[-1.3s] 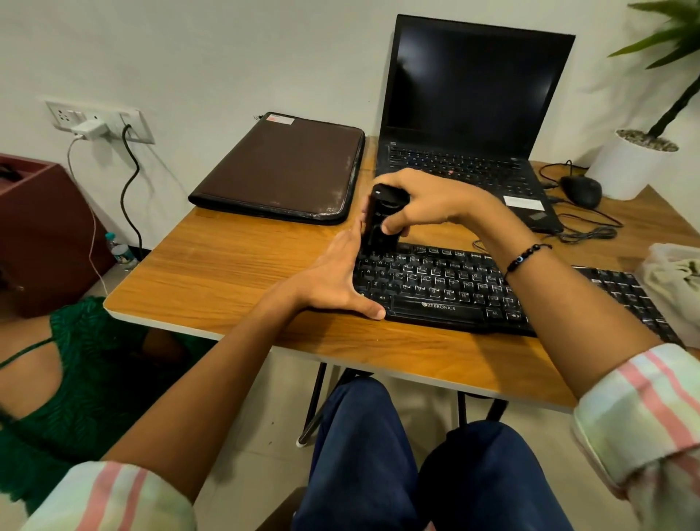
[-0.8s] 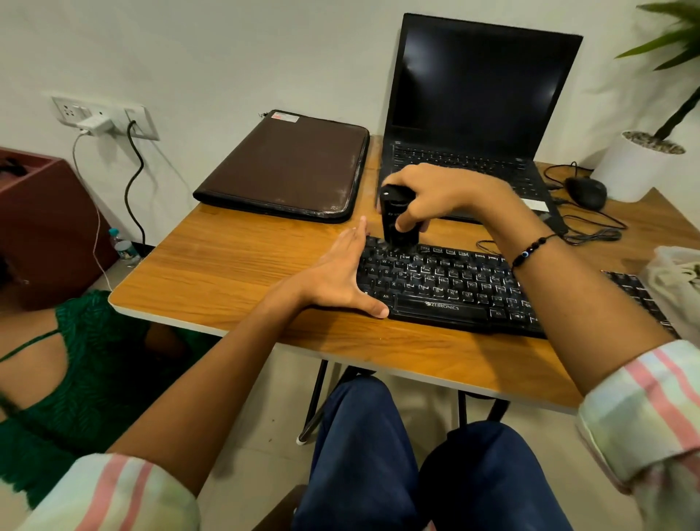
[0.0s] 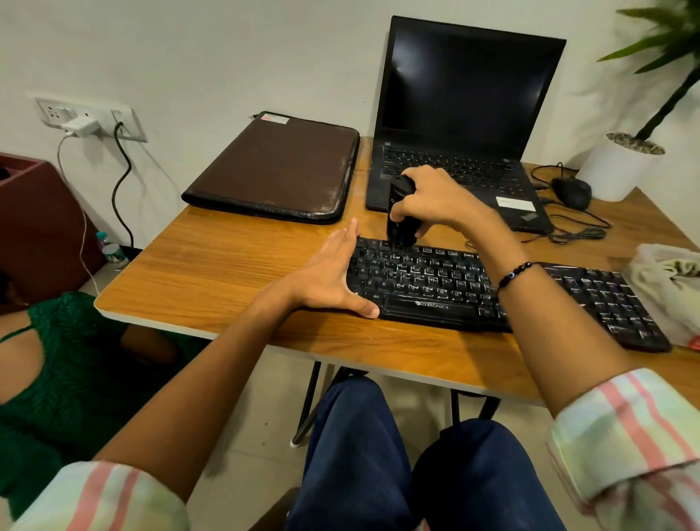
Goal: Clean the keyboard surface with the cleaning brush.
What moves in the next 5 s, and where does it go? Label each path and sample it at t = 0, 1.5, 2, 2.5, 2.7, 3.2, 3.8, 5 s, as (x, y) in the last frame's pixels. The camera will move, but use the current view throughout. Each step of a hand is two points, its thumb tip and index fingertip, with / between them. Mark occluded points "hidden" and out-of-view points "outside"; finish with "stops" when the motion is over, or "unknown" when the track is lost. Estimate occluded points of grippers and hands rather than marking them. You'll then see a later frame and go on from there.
black cleaning brush: (401, 211) (385, 229) (380, 217) (393, 229) (385, 231) (389, 219) (394, 226) (409, 232)
left hand: (380, 314)/(356, 216) (382, 314)/(356, 216) (380, 313)/(356, 217) (381, 314)/(355, 217) (380, 314)/(355, 218) (380, 314)/(355, 217) (380, 314)/(356, 218) (403, 316)/(383, 224)
right hand: (397, 218)/(398, 203) (374, 216)/(381, 209) (371, 209)/(376, 192) (378, 220)/(385, 215) (376, 219)/(381, 213) (380, 207)/(389, 197) (383, 217)/(391, 191) (392, 257)/(402, 225)

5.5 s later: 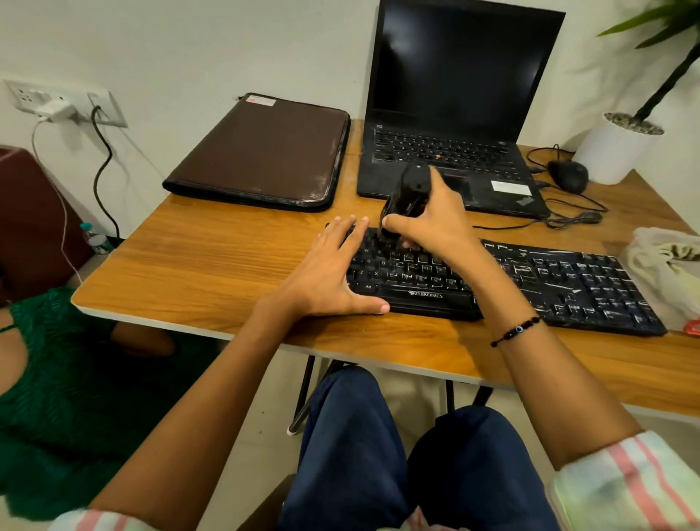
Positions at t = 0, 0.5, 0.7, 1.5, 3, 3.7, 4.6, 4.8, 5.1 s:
black cleaning brush: (406, 204) (394, 224) (395, 213) (411, 240) (464, 255) (414, 253) (408, 251) (421, 259) (480, 269)
right hand: (383, 218)/(403, 184) (372, 246)/(383, 211) (375, 234)/(388, 203) (387, 253)/(402, 238) (458, 283)/(440, 243) (396, 277)/(395, 245) (398, 282)/(379, 241) (419, 289)/(403, 258) (485, 295)/(450, 269)

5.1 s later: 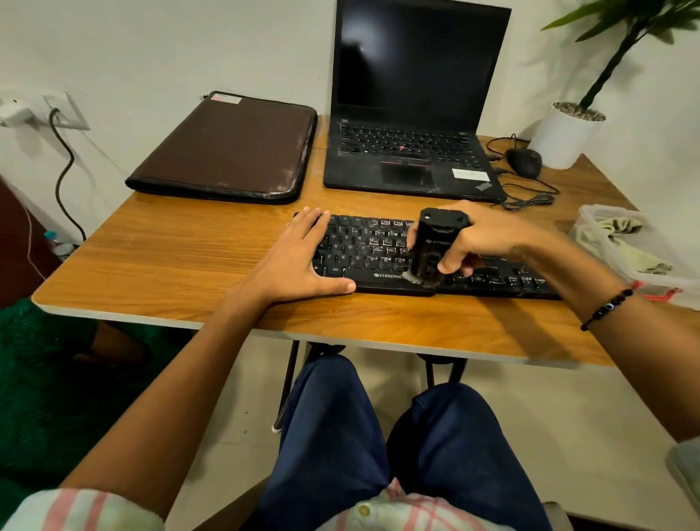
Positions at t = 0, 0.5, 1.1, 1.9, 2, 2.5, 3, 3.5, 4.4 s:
black cleaning brush: (435, 246) (407, 244) (375, 227) (345, 230) (352, 233) (372, 191) (370, 187) (382, 173) (380, 194)
left hand: (357, 288)/(327, 208) (356, 288)/(327, 209) (360, 287)/(328, 213) (359, 285)/(327, 218) (359, 285)/(327, 217) (391, 270)/(342, 208) (390, 276)/(336, 233) (393, 279)/(341, 219) (391, 280)/(341, 221)
right hand: (441, 270)/(408, 249) (415, 267)/(390, 248) (347, 237)/(365, 237) (321, 238)/(338, 220) (326, 234)/(344, 222) (349, 185)/(371, 175) (352, 174)/(370, 173) (360, 166)/(379, 167) (362, 190)/(375, 191)

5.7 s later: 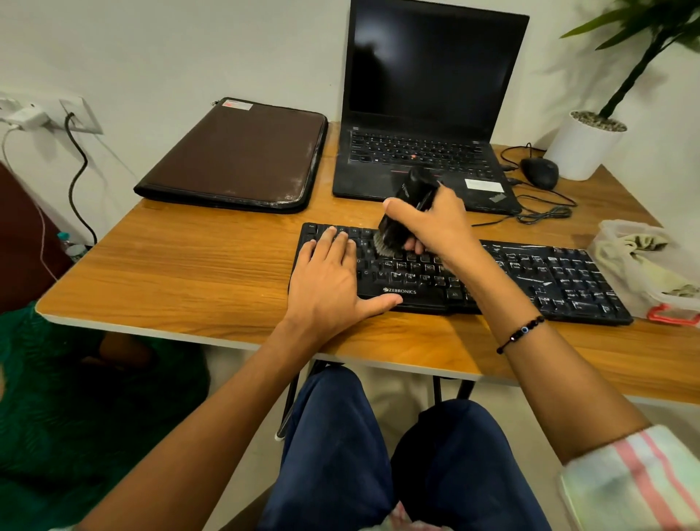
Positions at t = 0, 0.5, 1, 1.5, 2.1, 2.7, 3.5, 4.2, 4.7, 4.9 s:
black cleaning brush: (405, 210) (397, 228) (402, 239) (422, 236) (394, 199) (410, 200) (407, 191) (420, 199) (398, 207) (414, 201)
left hand: (397, 294)/(348, 232) (396, 293)/(349, 233) (399, 293)/(352, 233) (375, 313)/(387, 208) (374, 308)/(364, 216) (376, 310)/(380, 221) (374, 311)/(377, 220) (373, 312)/(377, 222) (374, 311)/(369, 230) (374, 311)/(377, 222)
right hand: (385, 200)/(400, 208) (376, 220)/(389, 218) (379, 235)/(397, 236) (401, 221)/(411, 226) (375, 202)/(392, 189) (391, 200)/(403, 189) (390, 190)/(406, 184) (402, 201)/(419, 186) (383, 203)/(394, 206) (397, 197)/(414, 191)

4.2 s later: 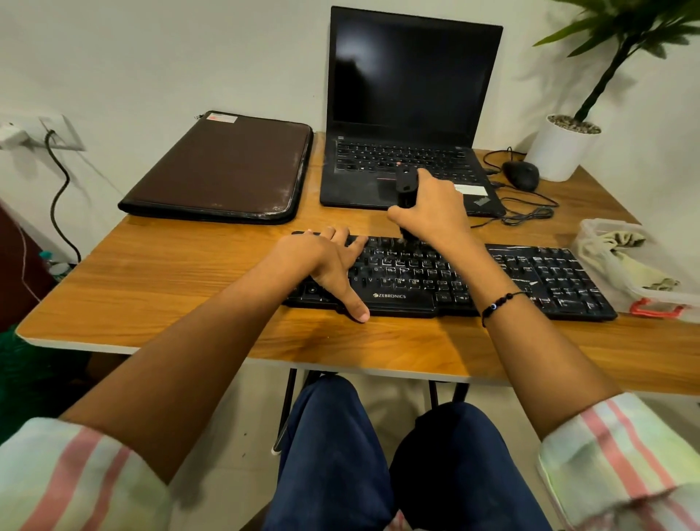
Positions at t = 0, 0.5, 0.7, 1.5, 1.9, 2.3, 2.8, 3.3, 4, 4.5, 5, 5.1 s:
black cleaning brush: (407, 205) (386, 213) (401, 207) (388, 222) (393, 228) (397, 232) (398, 231) (397, 241) (409, 246) (405, 246) stops
right hand: (389, 208)/(405, 192) (371, 210)/(381, 212) (384, 204)/(401, 197) (370, 222)/(384, 214) (372, 231)/(384, 224) (376, 234)/(386, 226) (378, 231)/(389, 224) (379, 234)/(390, 235) (390, 249)/(404, 240) (384, 244)/(397, 237) stops

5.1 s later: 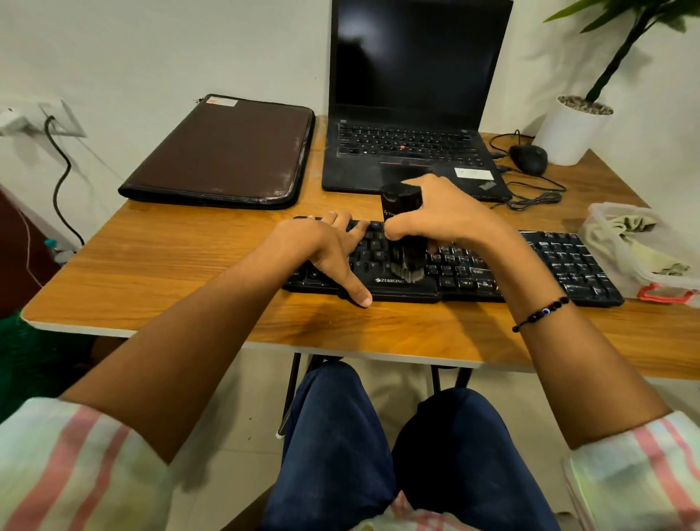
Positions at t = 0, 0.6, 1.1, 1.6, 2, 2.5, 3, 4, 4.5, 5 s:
black cleaning brush: (405, 231) (411, 231) (418, 228) (406, 216) (389, 215) (399, 186) (408, 195) (425, 191) (423, 195) (417, 214)
left hand: (367, 303)/(366, 215) (367, 302)/(367, 215) (366, 303)/(367, 215) (366, 303)/(365, 215) (366, 303)/(366, 214) (367, 303)/(367, 216) (367, 306)/(367, 216) (396, 304)/(389, 209) stops
right hand: (383, 232)/(394, 221) (390, 227)/(404, 221) (400, 222)/(410, 222) (390, 209)/(402, 206) (373, 207)/(386, 207) (381, 184)/(393, 183) (391, 186)/(404, 189) (408, 183)/(424, 182) (408, 181)/(424, 179) (396, 200)/(410, 202)

